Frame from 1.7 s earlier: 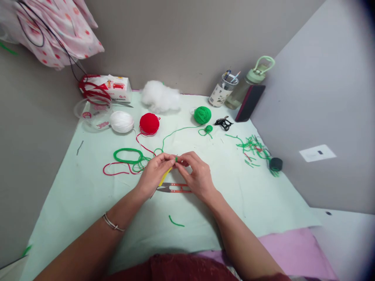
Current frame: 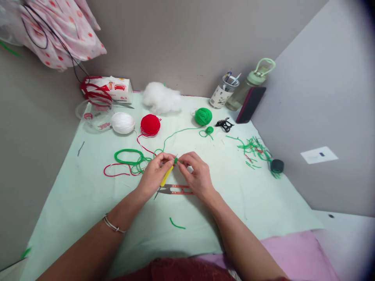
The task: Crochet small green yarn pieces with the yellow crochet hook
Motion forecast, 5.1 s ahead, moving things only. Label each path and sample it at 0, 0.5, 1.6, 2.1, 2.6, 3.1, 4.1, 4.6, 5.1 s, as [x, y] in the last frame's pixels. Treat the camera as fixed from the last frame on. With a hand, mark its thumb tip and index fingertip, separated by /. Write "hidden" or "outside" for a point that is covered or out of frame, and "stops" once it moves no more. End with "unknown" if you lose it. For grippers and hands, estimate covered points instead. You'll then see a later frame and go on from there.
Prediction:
small green crochet piece: [176, 161] [175, 161] [173, 163] [168, 162] [160, 153] [166, 155] [171, 158] [169, 157] [174, 155]
yellow crochet hook: [167, 176] [167, 177] [165, 181] [160, 179] [154, 169] [158, 171] [163, 176] [166, 175] [178, 180]
red-handled thread snips: [178, 189] [178, 189] [178, 189] [178, 189] [174, 190] [181, 166] [181, 162] [203, 155] [196, 154]
left hand: [176, 161]/[173, 163] [174, 161]/[170, 163] [177, 166]/[173, 165] [172, 160]/[168, 161] [162, 151]/[159, 152] [169, 153]/[164, 154] [174, 157]/[169, 158] [170, 155]/[167, 158] [173, 153]/[170, 157]
right hand: [180, 162]/[176, 165] [179, 162]/[178, 165] [177, 165]/[177, 171] [185, 160]/[186, 166] [175, 193]/[173, 192] [178, 166]/[179, 170] [177, 165]/[176, 165] [194, 157]/[198, 142] [178, 175]/[168, 170]

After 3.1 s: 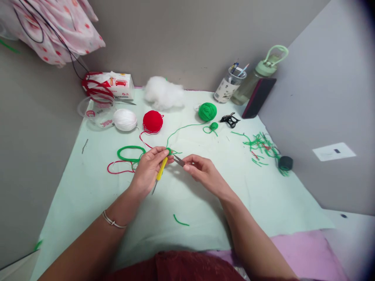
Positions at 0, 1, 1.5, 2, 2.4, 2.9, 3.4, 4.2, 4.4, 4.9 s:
small green crochet piece: [169, 152] [174, 155] [172, 154] [178, 153] [183, 156] [213, 144] [211, 146] [199, 163] [201, 164] [205, 164]
yellow crochet hook: [162, 169] [167, 174] [170, 173] [182, 178] [199, 184] [229, 152] [234, 153] [218, 150] stops
red-handled thread snips: [185, 164] [185, 160] [208, 152] [200, 150] stops
loose green yarn: [134, 155] [134, 155] [134, 155] [134, 155] [134, 155] [135, 151] hidden [142, 153] [142, 151] [148, 150]
left hand: [172, 150]/[167, 152] [177, 154]/[172, 155] [173, 152]/[170, 156] [176, 151]/[173, 155] [184, 157]/[182, 163] [134, 142]/[128, 142] [182, 122]/[176, 168] [199, 158]/[214, 152] [193, 159]/[211, 153] [202, 163]/[212, 157]
right hand: [182, 164]/[182, 168] [181, 163]/[179, 163] [199, 154]/[202, 138] [181, 173]/[172, 168] [191, 167]/[180, 161] [222, 141]/[217, 142] [214, 149]/[212, 144] [200, 155]/[197, 159] [202, 154]/[201, 161] [208, 150]/[205, 160]

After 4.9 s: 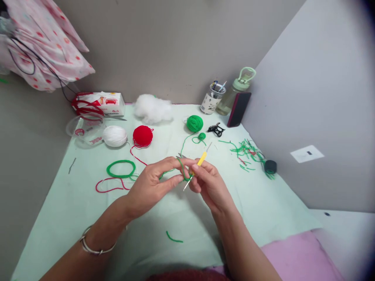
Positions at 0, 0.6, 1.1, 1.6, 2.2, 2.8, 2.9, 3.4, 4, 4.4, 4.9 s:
small green crochet piece: [190, 176] [188, 175] [187, 172] [185, 172] [184, 168] [186, 170] stops
yellow crochet hook: [201, 160] [210, 166] [216, 176] [214, 172] [215, 168] [211, 179] [210, 181] [213, 178] [219, 172] stops
left hand: [186, 176]/[195, 169] [190, 170]/[192, 155] [189, 169]/[187, 151] [187, 173]/[179, 146] [183, 165]/[179, 148] [191, 172]/[179, 148] [193, 173]/[182, 150] [189, 168]/[187, 154] [188, 165]/[187, 153] [186, 166]/[184, 151] [187, 165]/[177, 147]
right hand: [191, 162]/[191, 172] [198, 166]/[192, 165] [197, 172]/[192, 169] [196, 170]/[192, 166] [199, 165]/[194, 162] [190, 171]/[188, 169] [187, 173]/[189, 171] [190, 170]/[193, 168] [201, 168]/[194, 164] stops

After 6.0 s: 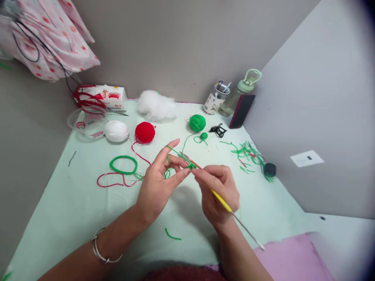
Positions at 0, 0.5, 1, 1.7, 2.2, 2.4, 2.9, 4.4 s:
yellow crochet hook: [221, 200] [207, 207] [229, 167] [229, 170] [231, 167] [234, 182] [235, 171] [235, 183]
left hand: [191, 166]/[178, 141] [193, 166]/[184, 147] [190, 165]/[188, 150] [191, 165]/[192, 154] stops
right hand: [199, 174]/[190, 172] [194, 180]/[190, 171] [216, 165]/[206, 169] [212, 166]/[203, 167] [217, 165]/[206, 167] [212, 174]/[201, 170] [215, 168]/[205, 167] [211, 175]/[201, 173]

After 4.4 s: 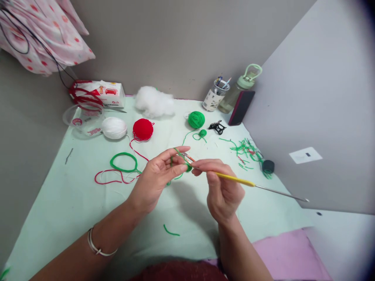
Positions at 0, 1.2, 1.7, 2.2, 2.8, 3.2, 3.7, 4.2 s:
small green crochet piece: [189, 167] [184, 165] [207, 167] [220, 168] [194, 176] [190, 168] [189, 166] [187, 164]
yellow crochet hook: [233, 179] [229, 163] [224, 158] [229, 156] [229, 172] [229, 172] [223, 163] [231, 168]
loose green yarn: [129, 165] [132, 166] [159, 170] [110, 158] [106, 159] [109, 160] stops
left hand: [191, 163]/[190, 149] [188, 163]/[192, 152] [176, 152]/[175, 151] [90, 116]/[105, 114] [183, 164]/[192, 175] [195, 167]/[191, 151] [189, 161]/[192, 152] [188, 160]/[189, 151]
right hand: [208, 171]/[198, 169] [212, 160]/[203, 161] [216, 156]/[209, 159] [226, 154]/[219, 157] [210, 170]/[203, 170] [209, 166]/[204, 165] [208, 159]/[201, 160] [214, 165]/[203, 165]

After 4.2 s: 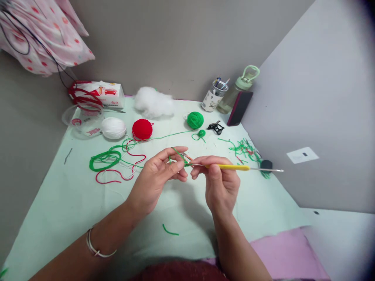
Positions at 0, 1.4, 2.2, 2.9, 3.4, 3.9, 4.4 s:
yellow crochet hook: [229, 167] [222, 167] [214, 190] [224, 165] [229, 164] [227, 161] [230, 181]
left hand: [187, 159]/[188, 151] [194, 165]/[194, 153] [190, 163]/[190, 154] [190, 163]/[190, 151] [186, 161]/[187, 151] [189, 163]/[189, 153] [189, 164]/[186, 151]
right hand: [212, 164]/[201, 164] [202, 161]/[195, 161] [198, 171]/[190, 165] [207, 161]/[198, 160] [211, 161]/[202, 160] [216, 159]/[204, 161] [207, 174]/[198, 166]

